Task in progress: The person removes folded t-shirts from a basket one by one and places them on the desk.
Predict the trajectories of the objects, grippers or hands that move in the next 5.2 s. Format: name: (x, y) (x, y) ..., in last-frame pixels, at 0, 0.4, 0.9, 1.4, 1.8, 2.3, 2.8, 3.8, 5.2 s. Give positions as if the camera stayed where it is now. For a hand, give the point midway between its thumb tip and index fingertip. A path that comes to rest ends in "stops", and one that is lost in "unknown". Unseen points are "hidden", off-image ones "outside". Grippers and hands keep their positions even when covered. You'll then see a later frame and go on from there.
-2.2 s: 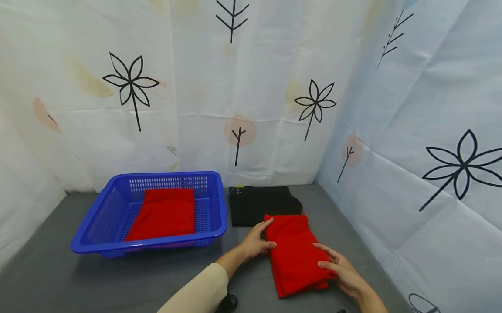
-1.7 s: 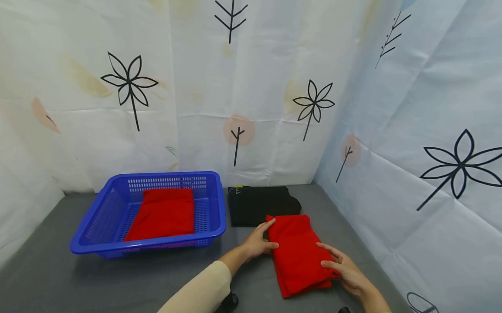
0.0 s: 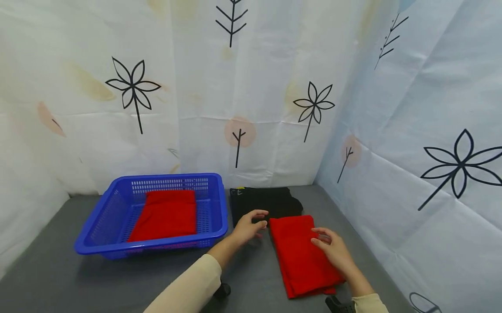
left hand: (266, 219) (248, 186) (197, 165) (164, 179) (148, 195) (145, 205) (150, 203) (152, 203) (151, 191)
right hand: (311, 237) (264, 212) (200, 202) (186, 212) (187, 217) (182, 226) (181, 229) (178, 226) (180, 215)

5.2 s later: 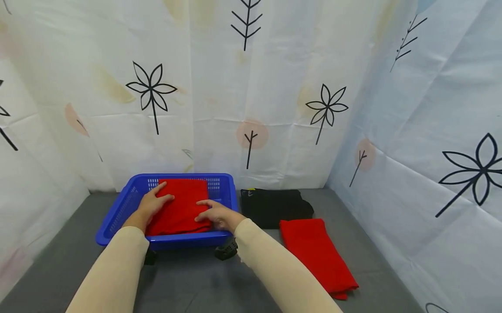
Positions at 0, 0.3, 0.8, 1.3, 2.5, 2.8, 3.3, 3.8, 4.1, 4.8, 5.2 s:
folded red t-shirt: (181, 207) (181, 205) (182, 204) (184, 206) (192, 209) (195, 212) (197, 223) (203, 230) (208, 232) (225, 239) (237, 244)
right hand: (193, 213) (193, 210) (196, 206) (198, 206) (209, 210) (211, 213) (215, 223) (222, 231) (227, 233) (244, 240) (258, 247)

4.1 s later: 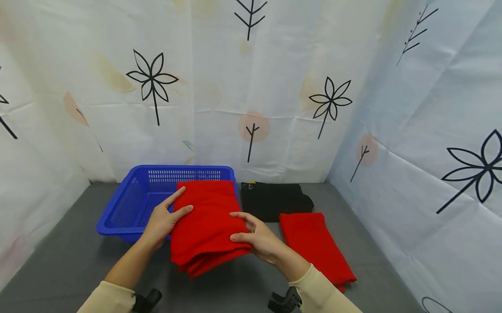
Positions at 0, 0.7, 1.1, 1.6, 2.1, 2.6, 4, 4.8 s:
folded red t-shirt: (209, 225) (226, 233) (238, 238) (253, 246) (267, 253) (272, 254) (272, 257) (270, 259)
left hand: (186, 196) (202, 206) (213, 212) (226, 218) (242, 226) (249, 229) (250, 231) (248, 236)
right hand: (228, 226) (245, 233) (259, 241) (273, 252) (288, 258) (292, 260) (291, 262) (287, 264)

